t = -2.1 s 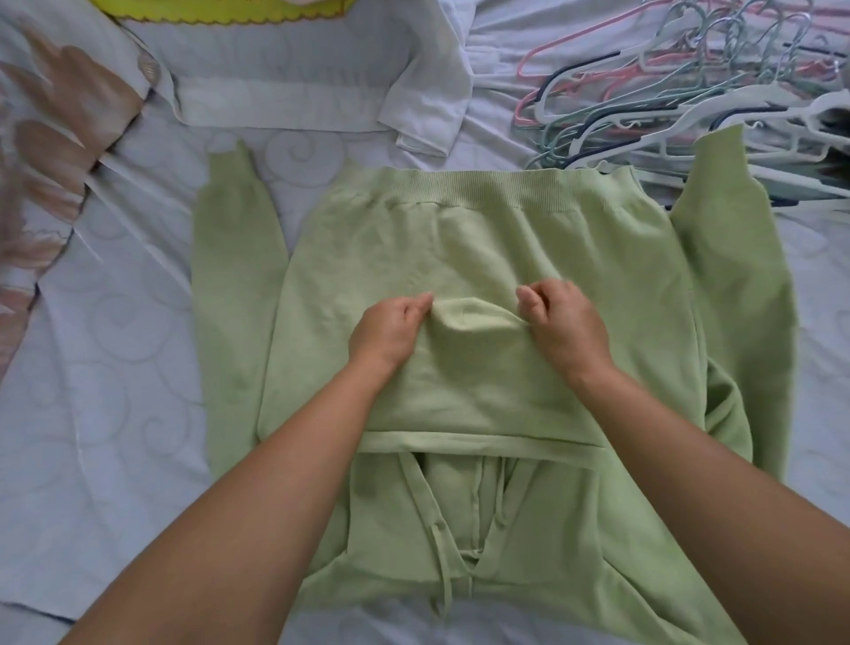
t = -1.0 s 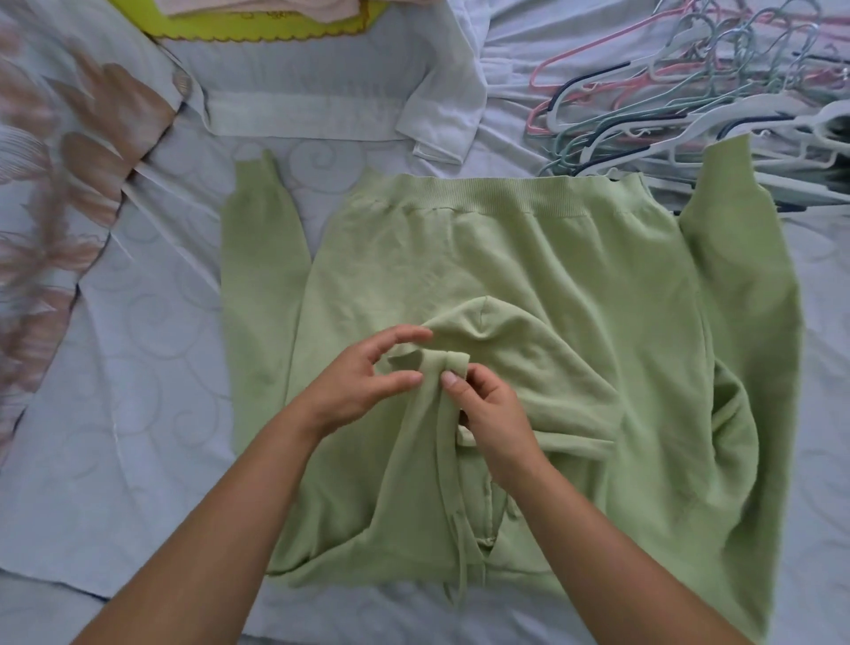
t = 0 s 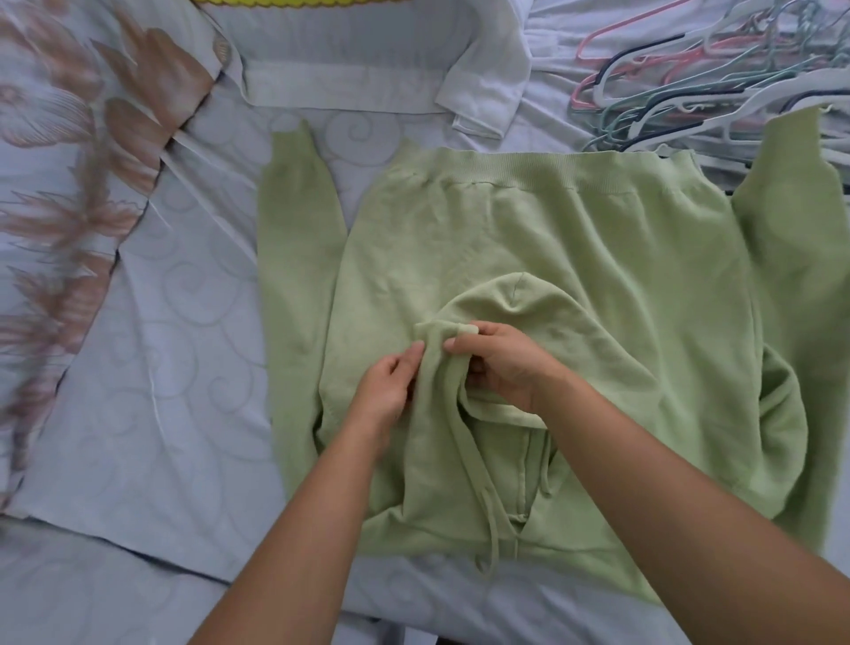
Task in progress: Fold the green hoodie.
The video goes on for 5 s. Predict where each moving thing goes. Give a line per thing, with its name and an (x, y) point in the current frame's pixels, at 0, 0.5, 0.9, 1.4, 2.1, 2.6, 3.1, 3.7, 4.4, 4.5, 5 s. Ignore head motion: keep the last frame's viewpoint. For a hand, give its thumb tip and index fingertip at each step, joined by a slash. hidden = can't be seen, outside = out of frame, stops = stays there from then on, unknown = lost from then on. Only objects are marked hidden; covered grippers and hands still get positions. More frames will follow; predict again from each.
light green hoodie: (545, 352) (543, 353) (541, 352) (539, 353) (534, 353) (544, 354) (536, 349) (538, 352) (555, 351) (549, 338) (516, 332)
left hand: (420, 339)/(433, 359) (422, 339)/(430, 340) (416, 323)/(418, 325) (469, 375)/(450, 318) (540, 372)/(537, 375) (574, 390)/(564, 390) (568, 411)/(537, 359) (563, 456)/(559, 393) (470, 454)/(465, 416) (358, 410)/(340, 392) (285, 237)/(277, 246)
right hand: (442, 347)/(436, 344) (452, 353)/(468, 370) (467, 367)/(483, 373) (546, 380)/(544, 380) (611, 362)/(603, 359) (585, 364)/(589, 373) (603, 359)/(607, 336) (604, 363)/(623, 364) (502, 410)/(502, 359) (473, 416)/(478, 369) (412, 394)/(418, 351)

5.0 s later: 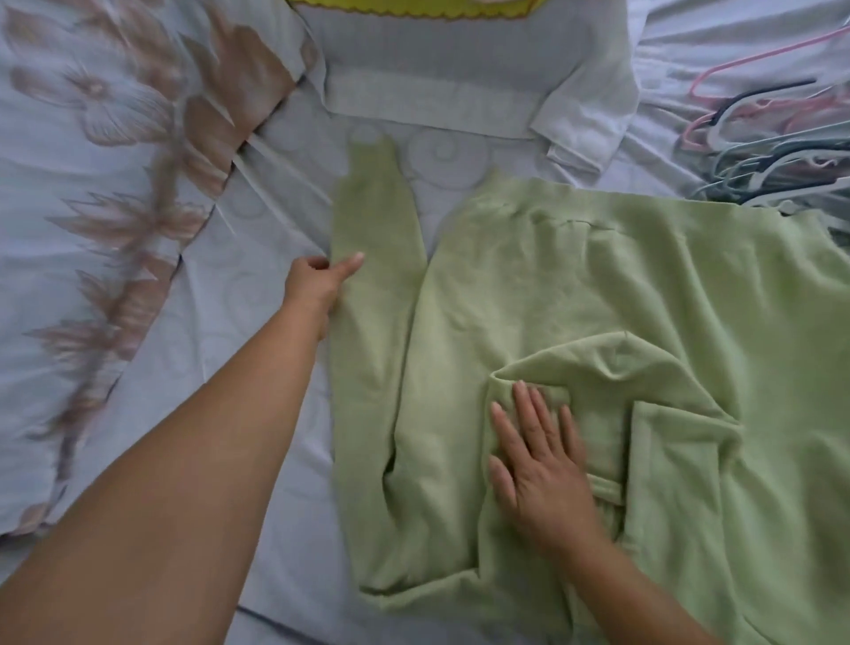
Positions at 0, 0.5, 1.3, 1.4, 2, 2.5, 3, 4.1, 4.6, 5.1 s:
light green hoodie: (611, 392) (613, 402) (708, 437) (777, 451) (767, 459) (725, 450) (715, 429) (697, 439) (671, 429) (638, 429)
left hand: (359, 258)/(348, 267) (306, 241)/(300, 191) (492, 321)/(480, 292) (587, 356)/(567, 305) outside/(558, 546) (510, 555)/(519, 531) (488, 561)/(473, 567) (761, 355)/(749, 360) (660, 347)/(640, 349) (701, 482)/(660, 462)
right hand: (491, 447)/(496, 397) (523, 403)/(509, 378) (812, 376)/(814, 366) outside outside (714, 148)/(720, 148) (569, 424)/(557, 349) outside (722, 500)/(692, 482) (748, 379)/(733, 384)

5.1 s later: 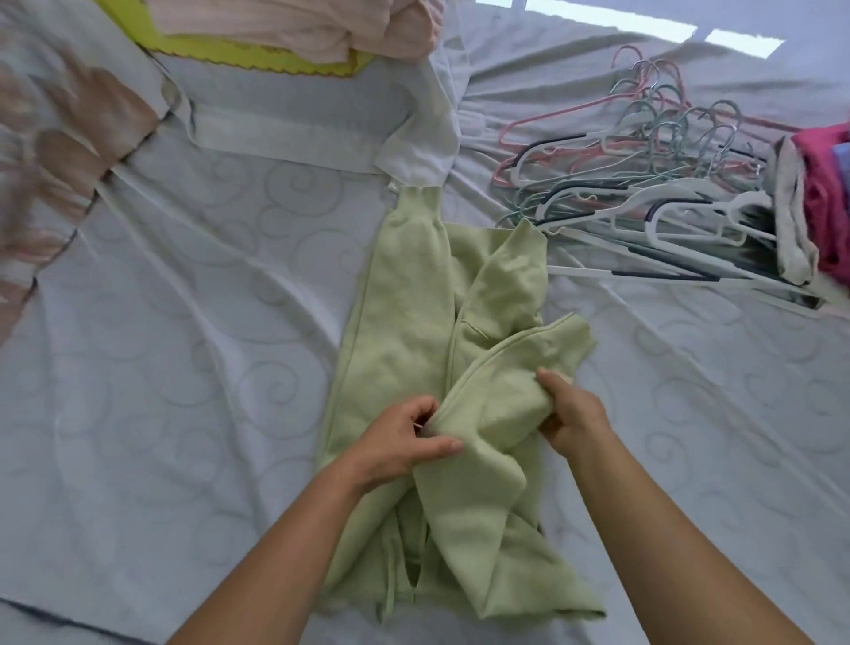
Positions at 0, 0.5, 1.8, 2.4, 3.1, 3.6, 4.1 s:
light green hoodie: (445, 412) (454, 390) (434, 410) (431, 400) (432, 402) (430, 402) (437, 401)
left hand: (469, 447)/(443, 434) (469, 348)/(463, 342) (469, 537)/(471, 513) (482, 559)/(428, 568) (466, 581)/(473, 614) (459, 588)/(424, 537) (450, 411)/(433, 393)
right hand: (535, 366)/(532, 372) (551, 205)/(547, 221) (455, 537)/(434, 521) (485, 505)/(475, 520) (474, 621)/(479, 618) outside (506, 338)/(529, 305)

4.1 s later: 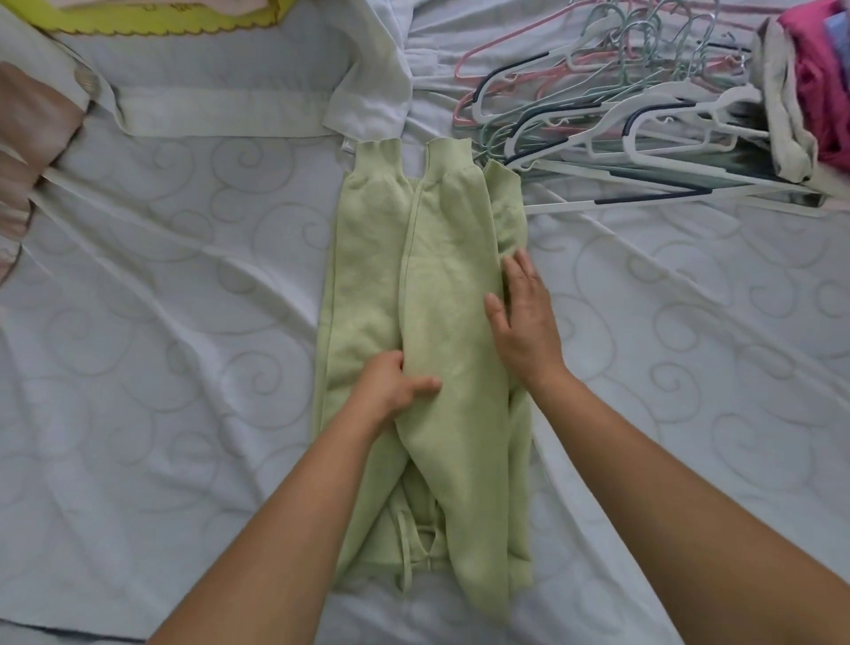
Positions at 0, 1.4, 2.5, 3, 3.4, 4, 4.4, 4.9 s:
light green hoodie: (428, 366) (423, 360) (423, 437) (435, 311) (435, 323) (512, 441) outside hidden
left hand: (442, 374)/(423, 359) (426, 378)/(404, 361) (285, 468)/(290, 451) (360, 267)/(354, 278) (355, 298)/(356, 315) (392, 410)/(393, 404) (666, 566)/(599, 434) unknown
right hand: (490, 289)/(510, 251) (442, 280)/(466, 233) (550, 472)/(525, 437) (505, 277)/(505, 294) (495, 303)/(496, 322) (623, 390)/(607, 392) outside unknown

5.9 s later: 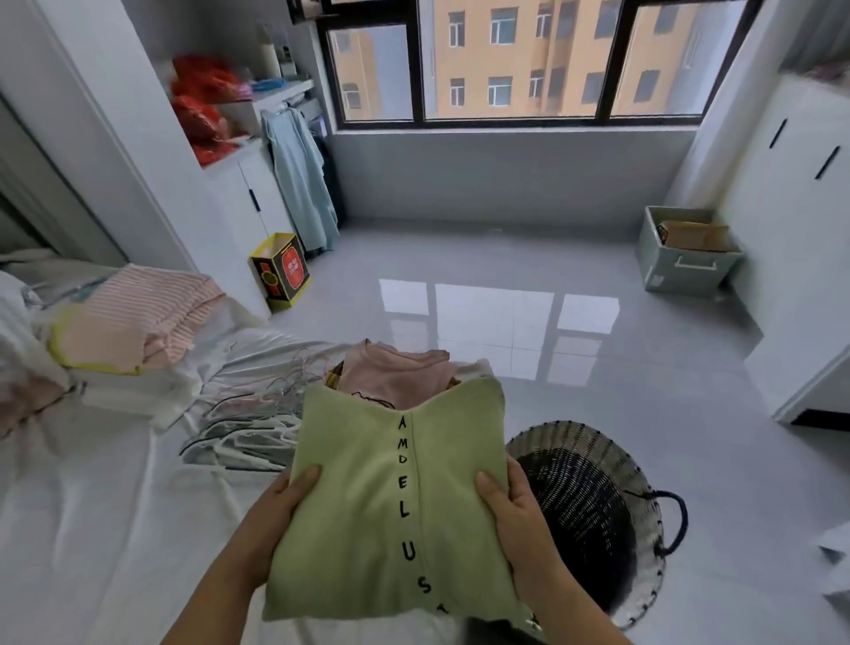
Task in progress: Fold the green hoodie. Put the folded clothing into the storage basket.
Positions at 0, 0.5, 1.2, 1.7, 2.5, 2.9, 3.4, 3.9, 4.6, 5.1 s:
light green hoodie: (398, 503) (361, 392) (387, 407) (410, 401) (429, 416) (427, 410) (441, 405) (585, 465) (558, 536) (546, 565)
folded pink top and yellow plaid shirt: (394, 375) hidden hidden (379, 450) (406, 470) (392, 459) (380, 370) (514, 409) hidden hidden
left hand: (319, 464)/(323, 455) (311, 345)/(316, 340) (359, 369)/(341, 385) (373, 362)/(369, 370) (382, 379)/(360, 392) (390, 373)/(375, 399) (408, 359)/(402, 376) (542, 417)/(529, 410) (518, 498)/(511, 490) (511, 522)/(506, 517)
right hand: (476, 474)/(478, 451) (411, 375)/(435, 351) (414, 394)/(424, 417) (449, 391)/(445, 401) (468, 413)/(473, 413) (459, 388)/(472, 405) (480, 393)/(491, 406) (628, 460)/(638, 466) (590, 549)/(607, 551) (570, 589)/(587, 597)

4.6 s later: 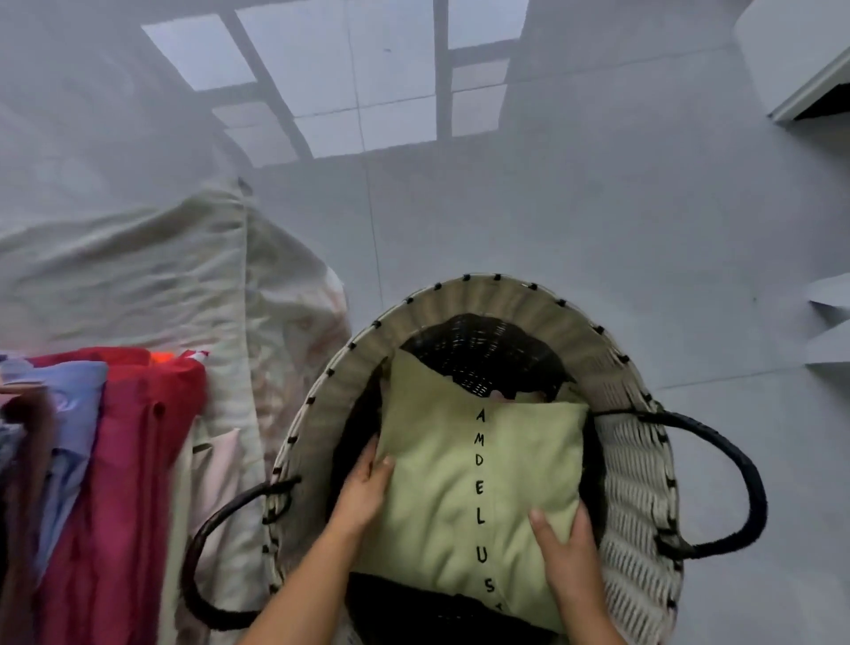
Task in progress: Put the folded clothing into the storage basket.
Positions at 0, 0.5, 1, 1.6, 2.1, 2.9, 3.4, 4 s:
light green hoodie: (471, 489) (466, 469) (453, 461) (453, 461) (451, 455) (436, 469) stops
left hand: (389, 457)/(378, 432) (404, 436)/(399, 422) (381, 461)/(371, 456) (435, 449)/(393, 401) (447, 512)/(406, 446) (20, 571)/(18, 476) outside outside
right hand: (527, 512)/(555, 486) (502, 497)/(526, 489) (493, 460)/(503, 450) (474, 440)/(491, 396) (465, 484)/(500, 453) (185, 542)/(248, 506) outside/(5, 497) outside

